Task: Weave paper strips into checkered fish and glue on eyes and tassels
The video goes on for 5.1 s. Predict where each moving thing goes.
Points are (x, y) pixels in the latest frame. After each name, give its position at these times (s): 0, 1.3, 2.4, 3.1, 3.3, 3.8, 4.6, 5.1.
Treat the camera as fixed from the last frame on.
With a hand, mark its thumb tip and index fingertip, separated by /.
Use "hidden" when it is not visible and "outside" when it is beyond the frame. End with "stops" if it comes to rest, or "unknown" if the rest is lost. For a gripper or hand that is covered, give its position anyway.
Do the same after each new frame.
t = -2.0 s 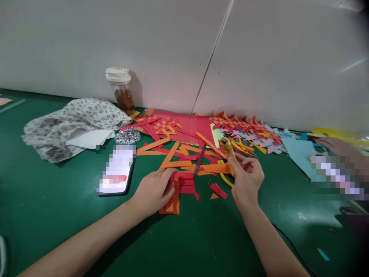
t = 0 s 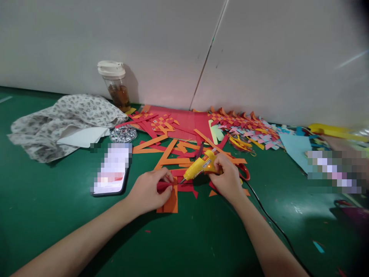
yellow hot glue gun: (203, 163) (214, 149) (201, 163) (199, 164) (199, 165) (199, 165) (200, 165) (209, 156)
left hand: (169, 187)/(171, 183) (169, 187)/(171, 183) (167, 187)/(166, 184) (169, 188)/(166, 184) (169, 188)/(166, 184) (169, 188)/(166, 184) (169, 188)/(167, 184) (164, 178)/(170, 175)
right hand: (213, 173)/(220, 171) (214, 157)/(226, 140) (205, 172)/(210, 147) (204, 174)/(208, 148) (203, 175)/(206, 149) (203, 174)/(206, 149) (203, 175)/(206, 149) (210, 165)/(220, 143)

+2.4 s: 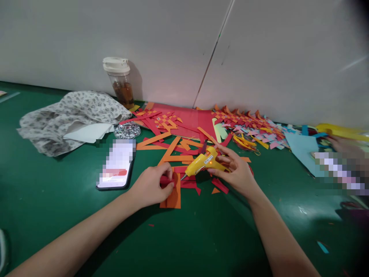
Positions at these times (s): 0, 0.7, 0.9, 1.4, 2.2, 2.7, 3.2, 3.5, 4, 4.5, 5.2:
yellow hot glue gun: (205, 160) (203, 162) (202, 163) (202, 163) (204, 163) (213, 154) (220, 147) stops
left hand: (171, 183)/(170, 180) (172, 184)/(170, 180) (172, 184)/(170, 180) (172, 184)/(170, 181) (173, 184)/(170, 180) (168, 174)/(173, 172) (179, 184)/(174, 177) (181, 182)/(174, 178) (180, 183)/(173, 178) (180, 184)/(176, 183) (179, 193)/(181, 185)
right hand: (209, 169)/(214, 145) (208, 171)/(212, 145) (206, 172)/(210, 146) (206, 172)/(210, 146) (207, 172)/(210, 147) (214, 163)/(224, 140) (219, 157)/(233, 138) stops

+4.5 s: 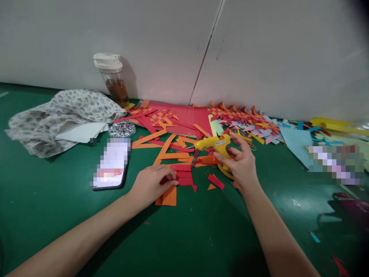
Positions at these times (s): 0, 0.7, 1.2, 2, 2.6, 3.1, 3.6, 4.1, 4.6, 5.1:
yellow hot glue gun: (216, 143) (216, 143) (216, 144) (215, 143) (210, 150) (206, 151) (203, 153) (201, 154) (203, 153) (200, 154)
left hand: (177, 182)/(172, 180) (175, 190)/(177, 182) (174, 190)/(177, 182) (178, 175)/(172, 172) (170, 164)/(174, 160) (169, 165)/(172, 161) (169, 165)/(172, 161) (169, 165)/(172, 161) (171, 169)/(171, 161) (171, 169)/(172, 161)
right hand: (215, 153)/(229, 135) (216, 153)/(230, 134) (215, 153)/(230, 134) (216, 153)/(230, 133) (211, 158)/(223, 136) (207, 160)/(216, 138) (205, 161)/(214, 138) (204, 162)/(212, 139) stops

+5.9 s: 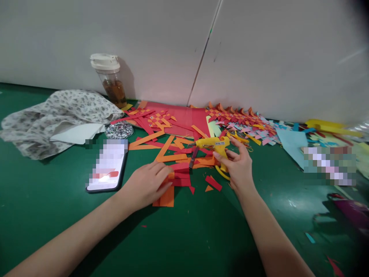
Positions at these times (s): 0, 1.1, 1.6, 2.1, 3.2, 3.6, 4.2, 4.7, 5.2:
left hand: (170, 181)/(171, 173) (174, 186)/(176, 172) (173, 187)/(176, 172) (173, 187)/(174, 172) (172, 186)/(173, 172) (172, 187)/(175, 172) (174, 186)/(176, 172) (184, 194)/(178, 172) (174, 179)/(174, 165)

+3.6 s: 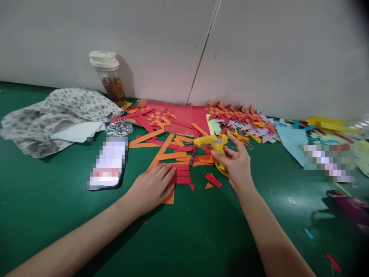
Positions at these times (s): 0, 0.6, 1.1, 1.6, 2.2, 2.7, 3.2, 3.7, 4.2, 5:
yellow hot glue gun: (213, 142) (213, 142) (213, 142) (215, 141) (216, 140) (192, 164) (189, 164) (188, 165) stops
woven red and orange paper piece: (171, 179) (172, 179) (172, 180) (171, 185) (171, 185) (169, 186) stops
left hand: (172, 184)/(175, 170) (175, 184)/(176, 169) (184, 191)/(178, 169) (174, 176)/(174, 162) (172, 212)/(165, 188) (166, 175)/(169, 180) (167, 175)/(169, 180) (168, 176)/(169, 181) (167, 175)/(168, 181) (164, 173)/(167, 181)
right hand: (211, 151)/(227, 135) (212, 151)/(227, 135) (212, 151)/(227, 135) (214, 150)/(228, 134) (214, 150)/(229, 133) (197, 173)/(200, 145) (193, 173)/(195, 147) stops

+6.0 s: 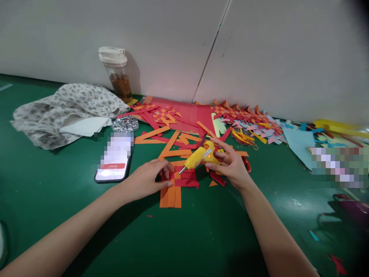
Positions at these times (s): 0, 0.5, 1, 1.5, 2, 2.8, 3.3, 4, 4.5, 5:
yellow hot glue gun: (203, 155) (203, 155) (203, 155) (204, 154) (263, 135) (238, 137) (235, 137) (199, 151) stops
woven red and orange paper piece: (174, 182) (174, 182) (175, 183) (175, 182) (175, 182) (176, 184) (176, 182) (180, 185) stops
left hand: (172, 182)/(172, 176) (173, 183)/(172, 177) (174, 193)/(173, 176) (174, 210)/(175, 175) (168, 193)/(171, 179) (194, 177)/(184, 171) (190, 169)/(184, 166) (181, 189)/(178, 190) (192, 181)/(177, 175) (179, 178)/(180, 179)
right hand: (207, 164)/(210, 140) (206, 164)/(211, 140) (206, 164)/(211, 140) (207, 164)/(212, 139) (252, 142)/(276, 140) (233, 143)/(250, 136) (230, 144)/(245, 137) (199, 153)/(200, 152) stops

